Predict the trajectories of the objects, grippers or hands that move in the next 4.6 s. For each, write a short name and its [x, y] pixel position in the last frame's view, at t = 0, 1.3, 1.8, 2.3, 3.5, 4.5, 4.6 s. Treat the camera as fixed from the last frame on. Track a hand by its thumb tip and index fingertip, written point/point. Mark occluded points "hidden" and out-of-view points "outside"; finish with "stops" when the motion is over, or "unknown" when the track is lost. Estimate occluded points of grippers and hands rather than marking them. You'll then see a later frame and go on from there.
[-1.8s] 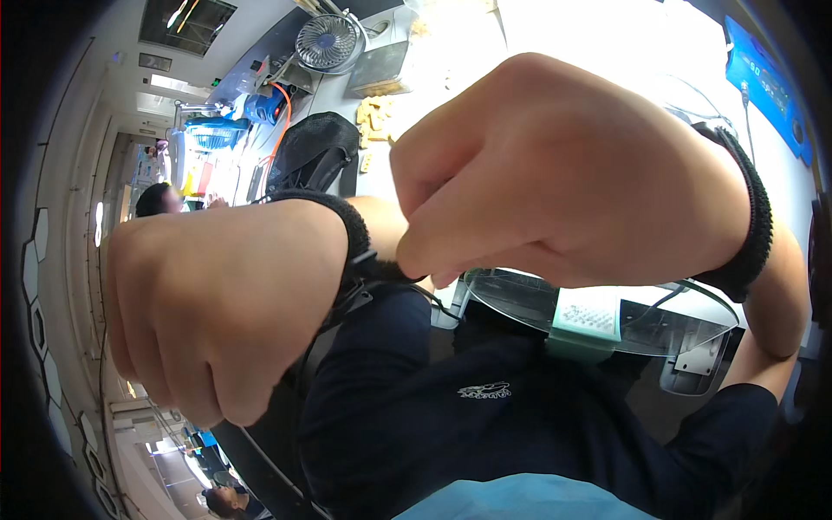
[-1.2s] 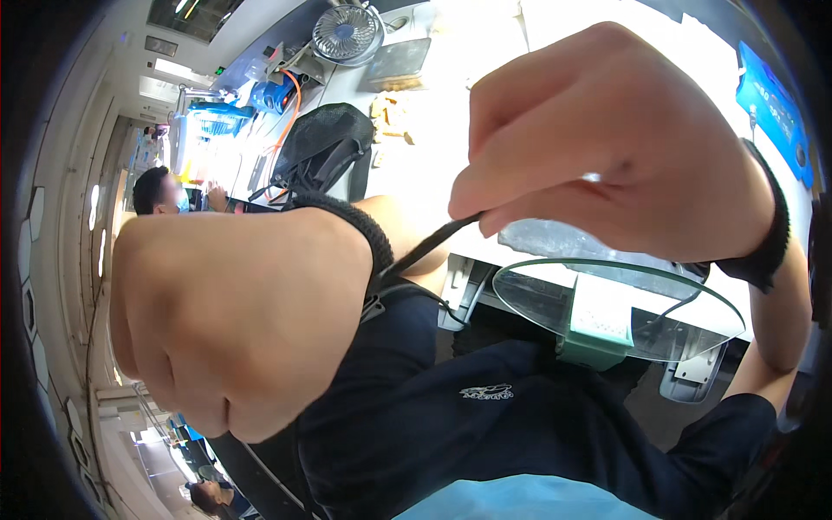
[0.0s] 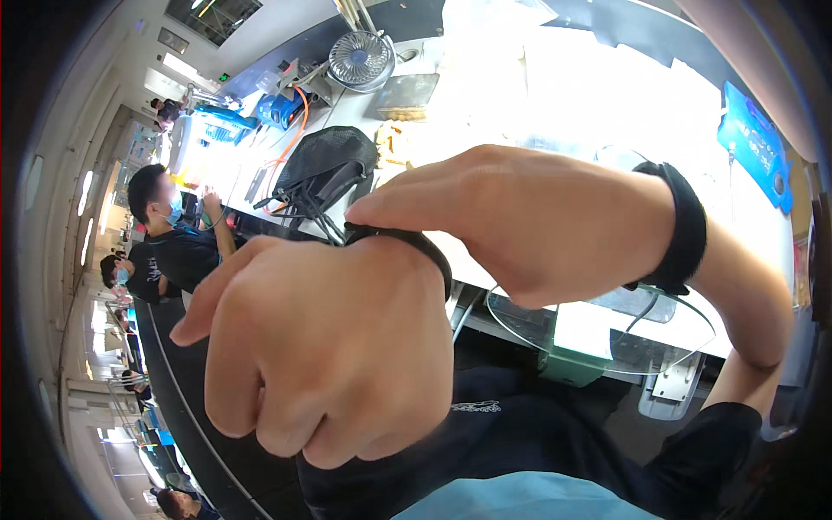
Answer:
left hand: [212, 366]/[255, 380] [620, 19]/[605, 44] outside/[599, 52] [619, 65]/[608, 64] [630, 156]/[643, 141] [690, 188]/[698, 172] [691, 187]/[701, 171]
right hand: [473, 222]/[377, 217] [554, 143]/[539, 110] [553, 146]/[546, 121] [611, 98]/[620, 91] [567, 79]/[551, 72] [633, 118]/[633, 94] [659, 165]/[659, 137]

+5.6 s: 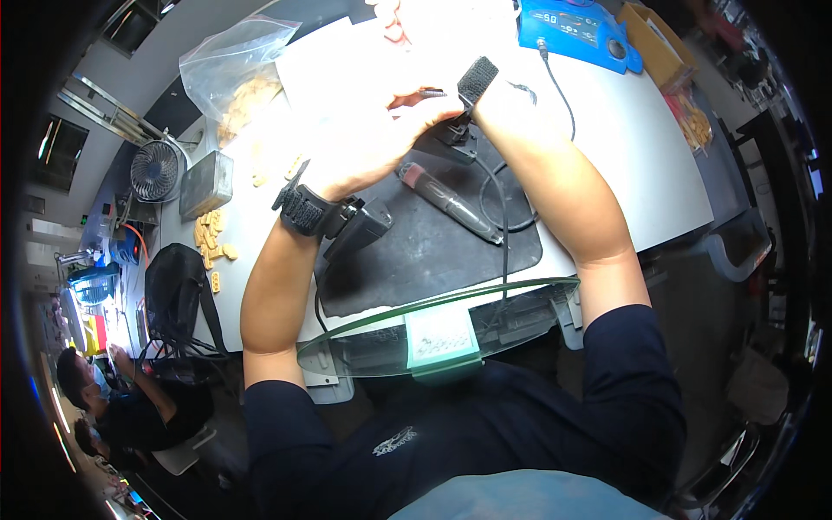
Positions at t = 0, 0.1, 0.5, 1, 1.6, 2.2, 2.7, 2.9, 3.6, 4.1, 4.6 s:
left hand: [455, 116]/[449, 102] [447, 114]/[431, 93] [424, 143]/[446, 94] [432, 116]/[433, 101] [405, 127]/[418, 102] [416, 138]/[416, 107] [422, 135]/[437, 113] [435, 148]/[439, 132] [462, 141]/[447, 93] [462, 118]/[454, 79] [449, 94]/[456, 92]
right hand: [357, 15]/[365, 14] [355, 15]/[363, 17] [357, 19]/[361, 31] [345, 33]/[356, 29] [323, 49]/[334, 47] [330, 69]/[339, 68] [342, 73]/[350, 73] [391, 74]/[395, 75] [550, 165]/[542, 161] outside/[375, 5] [362, 11]/[361, 15]

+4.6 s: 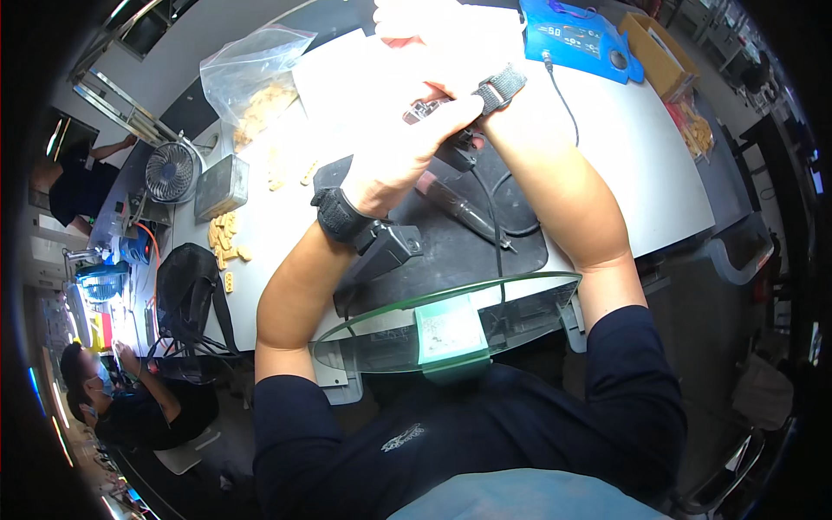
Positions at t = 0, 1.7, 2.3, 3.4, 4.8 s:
left hand: [470, 103]/[476, 102] [504, 128]/[484, 99] [513, 144]/[495, 103] [248, 47]/[227, 52] [179, 67]/[219, 70]
right hand: [389, 21]/[387, 24] [411, 20]/[412, 13] [426, 21]/[424, 8] [275, 191]/[297, 161] [269, 213]/[286, 177]

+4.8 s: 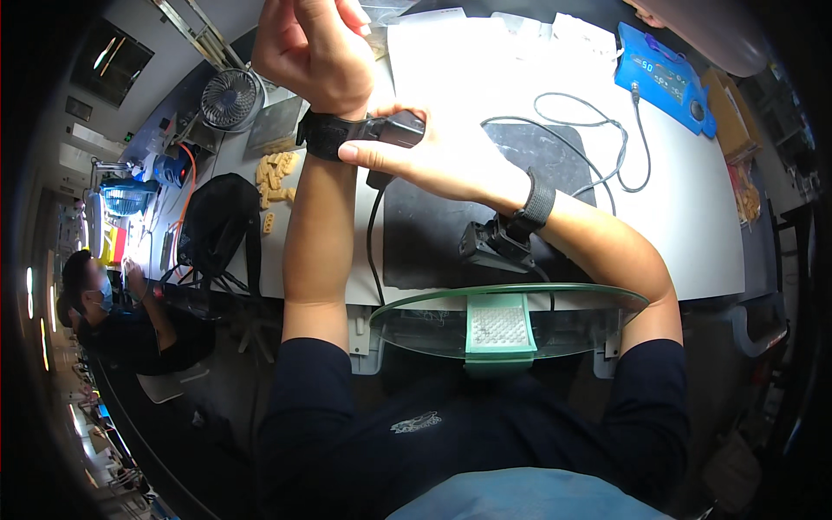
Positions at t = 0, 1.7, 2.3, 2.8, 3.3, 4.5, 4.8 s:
left hand: outside [572, 162]/[574, 92] [593, 144]/[585, 114] [602, 137]/[595, 120] [583, 154]/[576, 116] [592, 149]/[585, 135] [594, 141]/[593, 132]
right hand: [353, 159]/[373, 129] [559, 35]/[561, 26] [525, 24]/[528, 15] unknown

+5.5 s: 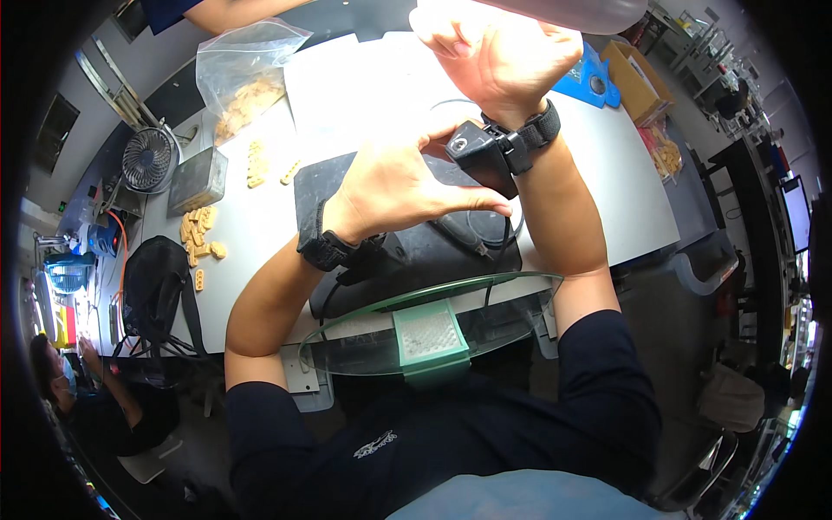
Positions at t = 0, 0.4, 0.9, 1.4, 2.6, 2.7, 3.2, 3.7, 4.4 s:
grey corded rotary handpiece: [449, 226] [449, 226] [449, 226] [449, 226] [449, 226] [449, 226] [449, 226] [421, 209] [499, 98]
left hand: [494, 209]/[480, 130] [493, 212]/[472, 138] [291, 33]/[324, 32] [232, 41]/[241, 53] [225, 53]/[249, 50] [233, 65]/[251, 61] [210, 122]/[224, 130] [246, 132]/[261, 145] [254, 129]/[267, 146]
right hand: [445, 7]/[449, 0] [418, 15]/[417, 13] [432, 28]/[431, 40] [269, 182]/[300, 167] [461, 40]/[440, 42] [452, 62]/[442, 67] [441, 157]/[455, 165] [443, 195]/[464, 188] [524, 75]/[508, 87]

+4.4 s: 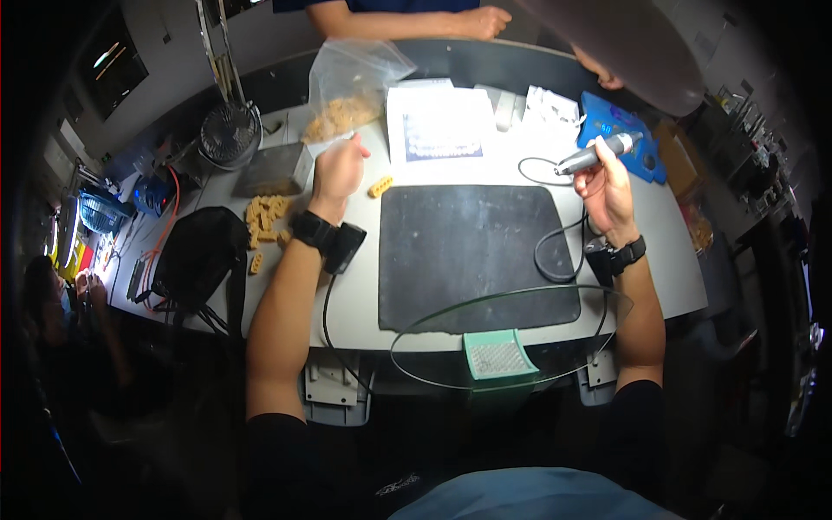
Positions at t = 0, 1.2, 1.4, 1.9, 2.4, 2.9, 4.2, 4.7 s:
grey corded rotary handpiece: [595, 155] [577, 179] [576, 176] [578, 176] [584, 177] [552, 223] [527, 248] [521, 251]
left hand: [355, 138]/[363, 157] [384, 163]/[372, 167] [385, 164]/[370, 170] [386, 167]/[372, 172] [390, 166]/[376, 171] [389, 170]/[379, 177] stops
right hand: [600, 144]/[586, 152] [577, 158]/[569, 171] [576, 157]/[569, 172] [576, 157]/[569, 173] [582, 158]/[574, 174] [538, 209]/[544, 203] [513, 246]/[526, 220] [504, 241]/[532, 240]

